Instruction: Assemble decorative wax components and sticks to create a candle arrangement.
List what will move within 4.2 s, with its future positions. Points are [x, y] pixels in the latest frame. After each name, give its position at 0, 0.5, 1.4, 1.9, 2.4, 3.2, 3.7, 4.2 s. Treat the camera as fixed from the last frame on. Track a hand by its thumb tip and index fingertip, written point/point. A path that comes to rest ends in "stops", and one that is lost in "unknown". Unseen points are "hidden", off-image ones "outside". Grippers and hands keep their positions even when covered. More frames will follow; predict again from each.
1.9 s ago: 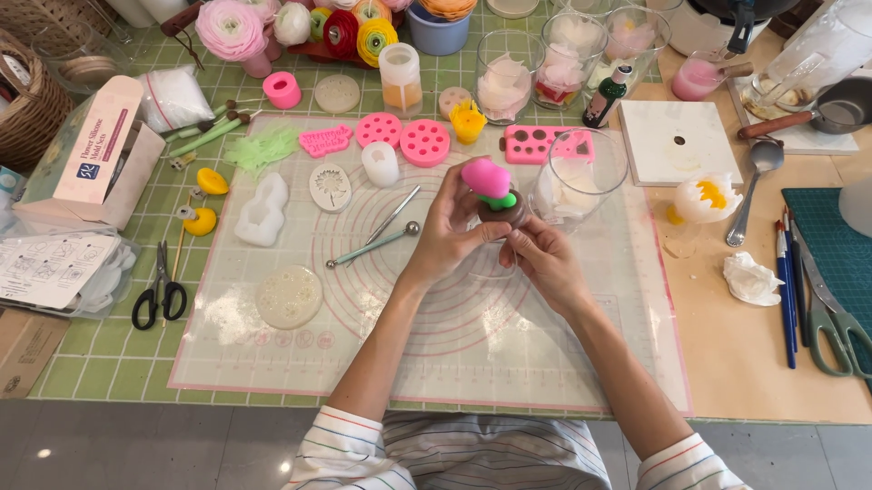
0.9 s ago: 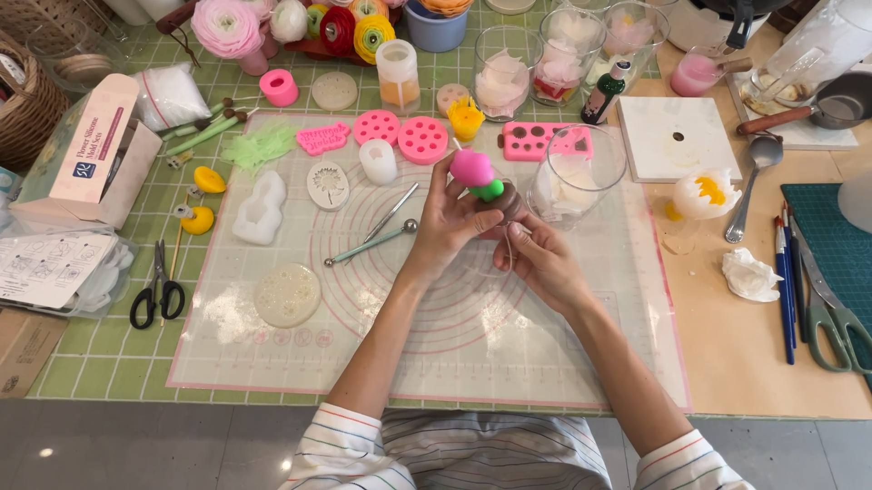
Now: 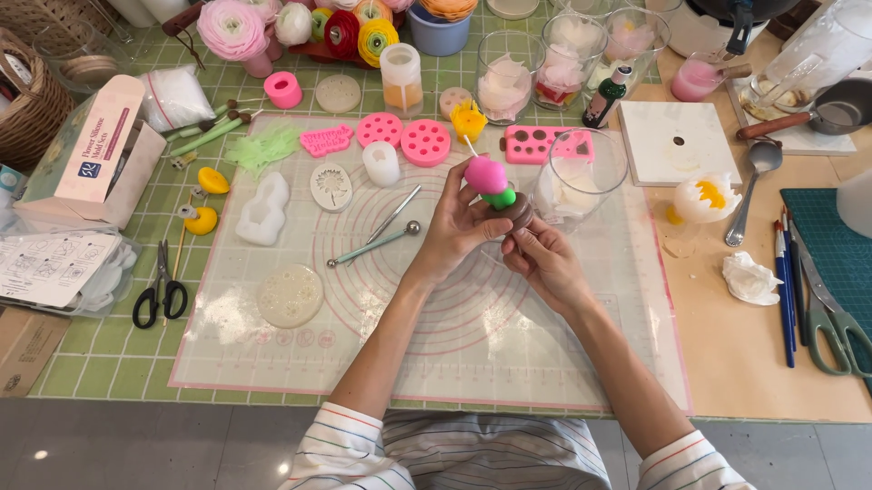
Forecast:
pink, green and brown flower candle with wick: [499, 195] [508, 207] [491, 211] [504, 207] [517, 206] [509, 213] [509, 214] [495, 211]
left hand: [507, 225]/[485, 160] [512, 240]/[487, 170] [468, 189]/[468, 187] [458, 175]/[459, 179] [778, 300]/[827, 273] [501, 164]/[498, 165] [501, 179]/[499, 175] [511, 213]/[504, 181]
right hand: [521, 227]/[509, 228] [564, 205]/[504, 218] [507, 238]/[505, 206] [507, 239]/[516, 205] [528, 235]/[515, 211] [511, 244]/[510, 209] [515, 242]/[505, 218] [534, 229]/[509, 241]

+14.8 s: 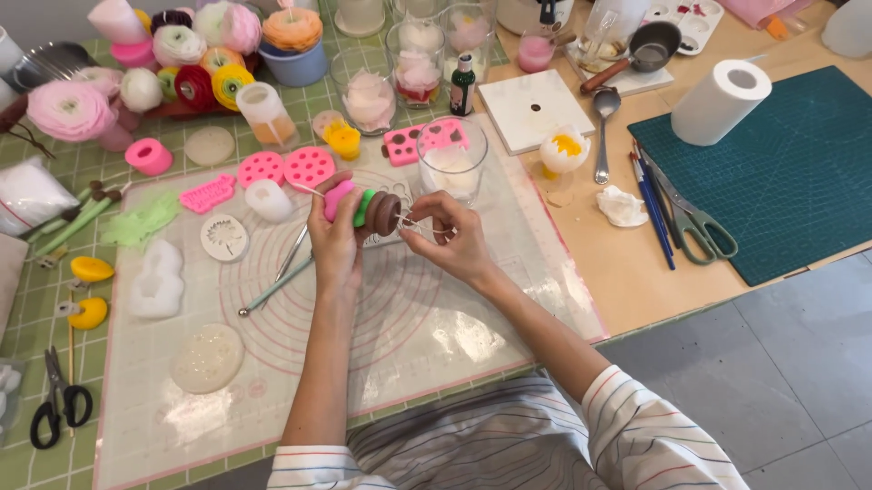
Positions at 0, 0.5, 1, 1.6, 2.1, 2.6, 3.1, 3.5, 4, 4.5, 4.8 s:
pink, green and brown flower candle with wick: [362, 207] [368, 200] [414, 201] [425, 180] [458, 192] [464, 206] [461, 209] [422, 204] [462, 213] [473, 214] [474, 213]
large green-handled scissors: [688, 215] [688, 215] [680, 225] [594, 289] [530, 245] [527, 251] [525, 257] [566, 268] [558, 262] stops
left hand: [354, 190]/[349, 174] [350, 186]/[352, 173] [398, 189]/[391, 177] [412, 170]/[397, 157] [446, 183]/[426, 166] [454, 194]/[437, 178] [452, 199]/[435, 183] [400, 193]/[399, 182] [448, 197]/[443, 180] [460, 198]/[451, 176] [460, 196]/[450, 175]
right hand: [409, 230]/[418, 209] [644, 219]/[648, 202] [687, 241]/[703, 233] [633, 323]/[568, 344] [547, 269]/[490, 301] [535, 269]/[503, 309] [528, 273]/[510, 316] [570, 306]/[590, 303] [530, 246]/[538, 210] [531, 236]/[539, 217] [530, 237]/[537, 217]

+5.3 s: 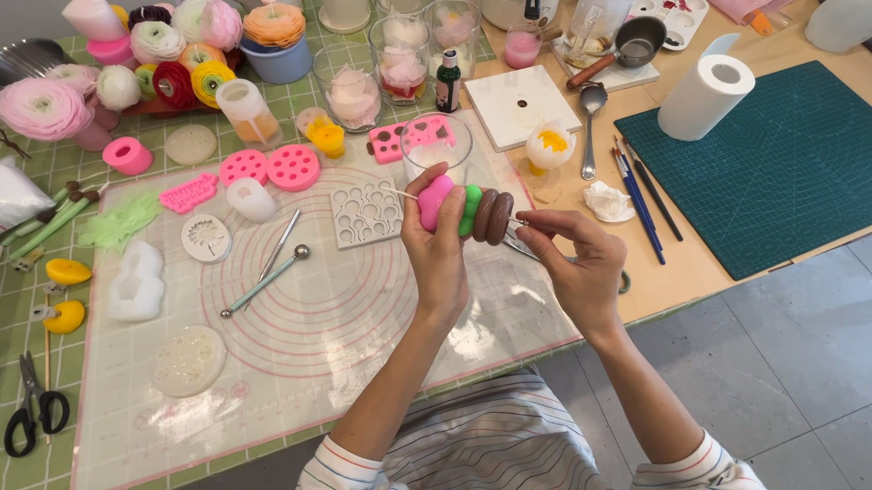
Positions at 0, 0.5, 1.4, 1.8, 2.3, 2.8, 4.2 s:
left hand: [452, 193]/[443, 170] [400, 190]/[435, 170] [401, 192]/[438, 178] [390, 193]/[427, 178] [394, 186]/[435, 178] [405, 187]/[443, 182] [399, 188]/[436, 183]
right hand: [522, 233]/[528, 215] [517, 250]/[522, 227] [515, 246]/[518, 226] [510, 244]/[518, 237] [505, 257]/[509, 253] [494, 254]/[496, 252] [483, 261]/[495, 250]

